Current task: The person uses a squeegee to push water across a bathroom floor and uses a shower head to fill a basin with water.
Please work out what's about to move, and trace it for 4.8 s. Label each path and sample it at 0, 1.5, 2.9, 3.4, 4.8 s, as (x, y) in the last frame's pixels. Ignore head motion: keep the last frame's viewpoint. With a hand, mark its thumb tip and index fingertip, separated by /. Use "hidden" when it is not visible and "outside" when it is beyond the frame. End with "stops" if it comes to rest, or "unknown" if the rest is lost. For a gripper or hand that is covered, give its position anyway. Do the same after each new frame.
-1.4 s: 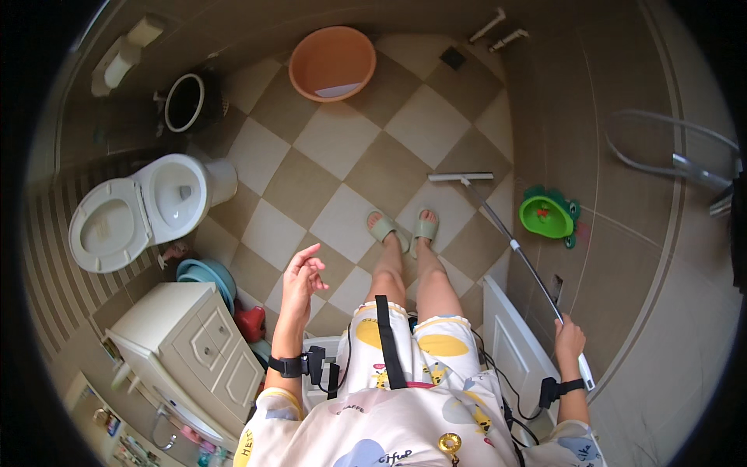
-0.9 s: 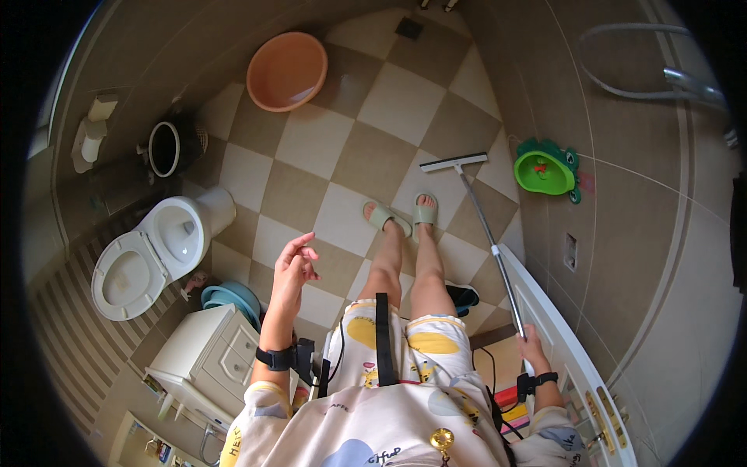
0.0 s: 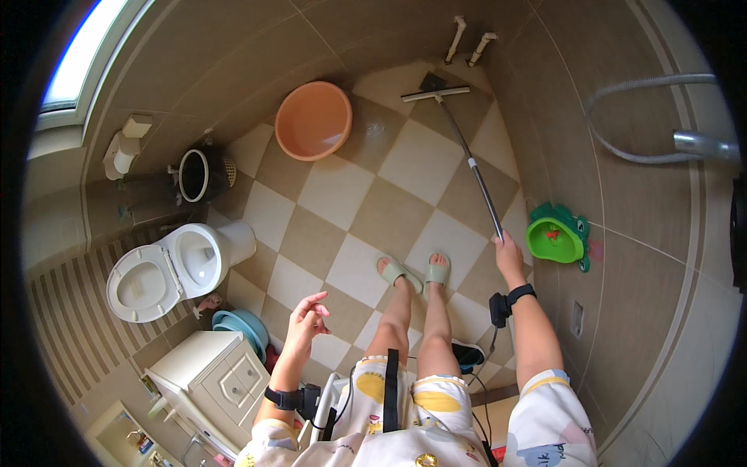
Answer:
long-handled floor squeegee: (469, 158) (389, 199) (395, 171) (418, 144) (441, 156)
left hand: (318, 314)/(325, 295) (343, 382)/(338, 367) (363, 405)/(357, 395) (359, 400)/(354, 389) (350, 394)/(346, 381)
right hand: (497, 238)/(501, 229) (482, 161)/(460, 152) (466, 146)/(487, 130) (515, 114)/(499, 105) (542, 154)/(523, 141)

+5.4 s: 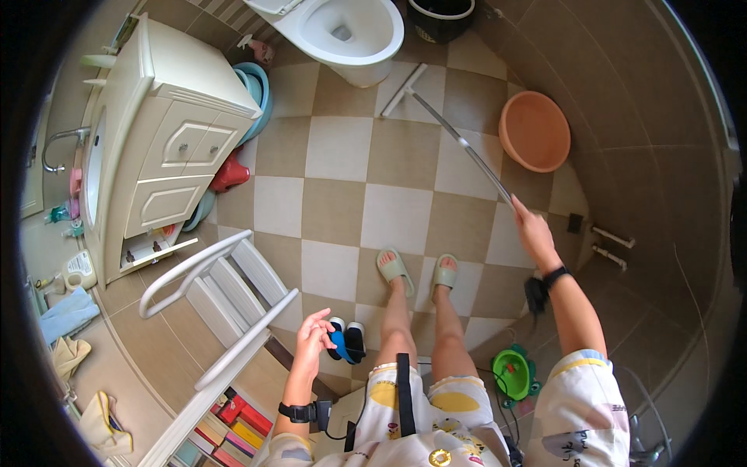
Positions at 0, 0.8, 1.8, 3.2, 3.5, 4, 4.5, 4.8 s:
long-handled floor squeegee: (459, 139) (552, 283) (352, 238) (564, 291) (499, 323) (386, 362) (341, 361) (315, 347)
left hand: (321, 327)/(328, 311) (327, 318)/(334, 302) (328, 333)/(333, 316) (385, 183)/(398, 174) (403, 135)/(418, 135) (451, 218)/(460, 226) (400, 286)/(407, 290) (405, 284)/(411, 287)
right hand: (518, 216)/(514, 201) (575, 361)/(577, 347) (410, 277)/(393, 261) (549, 371)/(551, 372) (436, 402)/(436, 403) (310, 432)/(316, 430) (266, 393)/(275, 396) (237, 375)/(245, 378)

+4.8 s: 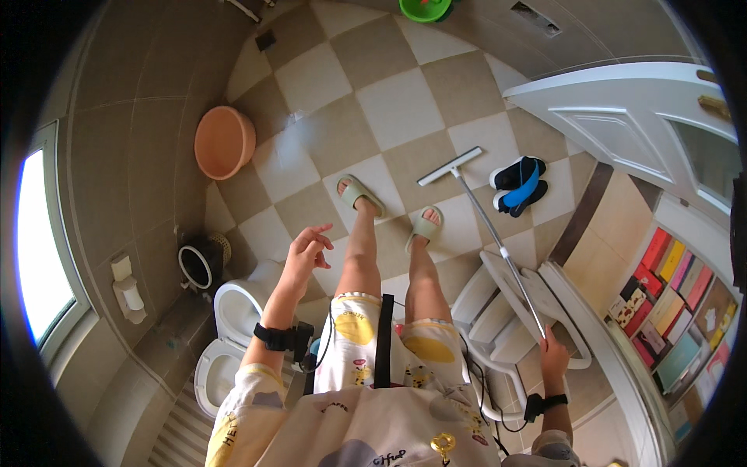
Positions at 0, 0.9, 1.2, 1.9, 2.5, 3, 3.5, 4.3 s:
long-handled floor squeegee: (501, 246) (326, 58) (354, 75) (472, 208) (322, 58) (502, 153) (375, 35) (362, 89)
left hand: (320, 245)/(330, 228) (248, 240)/(254, 224) (258, 252)/(264, 236) (281, 243)/(290, 227) (240, 237)/(247, 222) (228, 230)/(233, 213) (233, 192)/(238, 176) (199, 230)/(202, 217)
right hand: (541, 338)/(548, 326) (376, 98)/(379, 86) (416, 125)/(418, 110) (525, 299)/(530, 283) (375, 90)/(377, 78) (565, 248)/(570, 232) (444, 56)/(443, 46) (435, 114)/(426, 97)

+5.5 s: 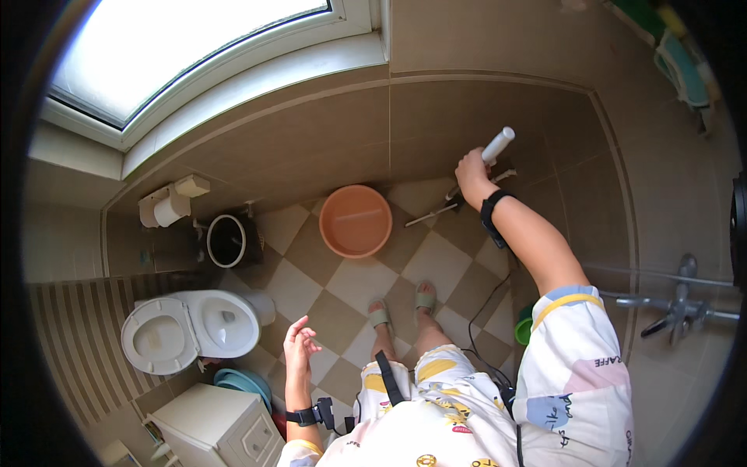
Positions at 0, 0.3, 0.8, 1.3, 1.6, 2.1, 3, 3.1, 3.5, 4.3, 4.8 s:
long-handled floor squeegee: (463, 184) (452, 160) stops
chrome handheld shower head: hidden hidden hidden hidden hidden hidden (703, 323) (676, 317) (574, 293) (548, 331) (537, 336)
left hand: (304, 330)/(306, 318) (310, 334)/(310, 322) (315, 336)/(314, 323) (306, 307)/(307, 292) (343, 267)/(356, 252) (467, 311)/(486, 302) (641, 357)/(648, 345) (632, 378)/(642, 366) (630, 384)/(645, 375) (699, 323)/(698, 299) (690, 303)/(687, 317)
right hand: (477, 175)/(478, 175) (467, 148)/(463, 143) (464, 135)/(463, 132) (458, 230)/(453, 219) (598, 307)/(609, 290) unknown

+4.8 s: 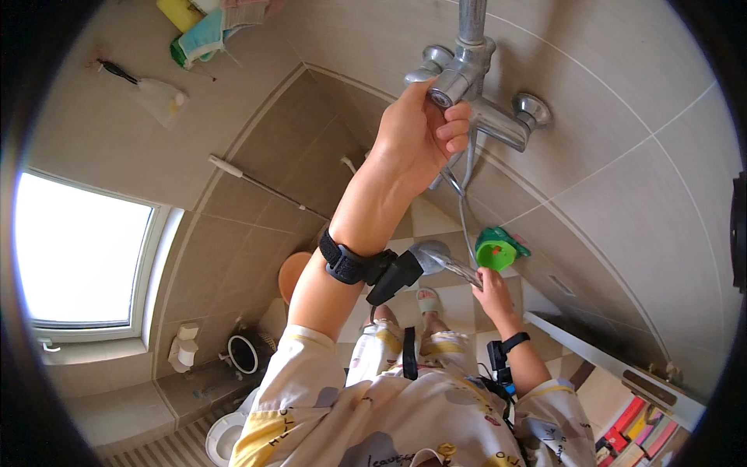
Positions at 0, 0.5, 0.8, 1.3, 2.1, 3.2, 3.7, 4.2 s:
chrome handheld shower head: (444, 260) (447, 265) (446, 269) (430, 265) (318, 253) (303, 256) (299, 260) (298, 263)
chrome shower faucet lever: (453, 180) (453, 180) (438, 158) (438, 141) hidden hidden hidden hidden
left hand: (431, 80)/(451, 92) (459, 170)/(409, 128) (449, 176)/(415, 140) (434, 155)/(414, 130) (299, 293)/(290, 280) (259, 393)/(259, 389) (250, 368)/(250, 365) (250, 362)/(251, 359)
right hand: (474, 286)/(480, 272) (482, 292)/(489, 279) (481, 295)/(486, 281) (460, 286)/(463, 273) (353, 268)/(353, 257) (334, 267)/(333, 259) (329, 270)/(328, 263) (326, 271)/(326, 263)

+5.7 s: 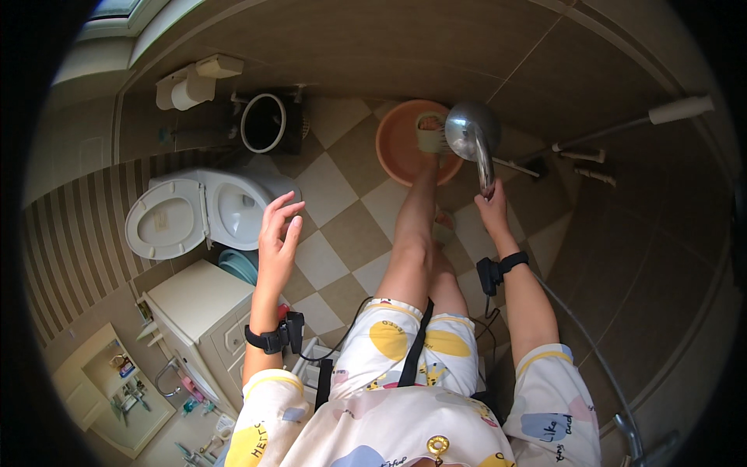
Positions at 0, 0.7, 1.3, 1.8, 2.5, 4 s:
chrome handheld shower head: (476, 142) (469, 157) (473, 135) (476, 138) (475, 138) (470, 143)
left hand: (299, 220)/(301, 206) (293, 224)/(296, 210) (294, 230)/(297, 217) (293, 234)/(296, 220) (295, 236)/(296, 222) (284, 251)/(286, 238)
right hand: (477, 195)/(486, 189) (473, 210)/(483, 204) (473, 187)/(482, 182) (476, 190)/(486, 185) (475, 190)/(486, 187) (472, 196)/(483, 192)

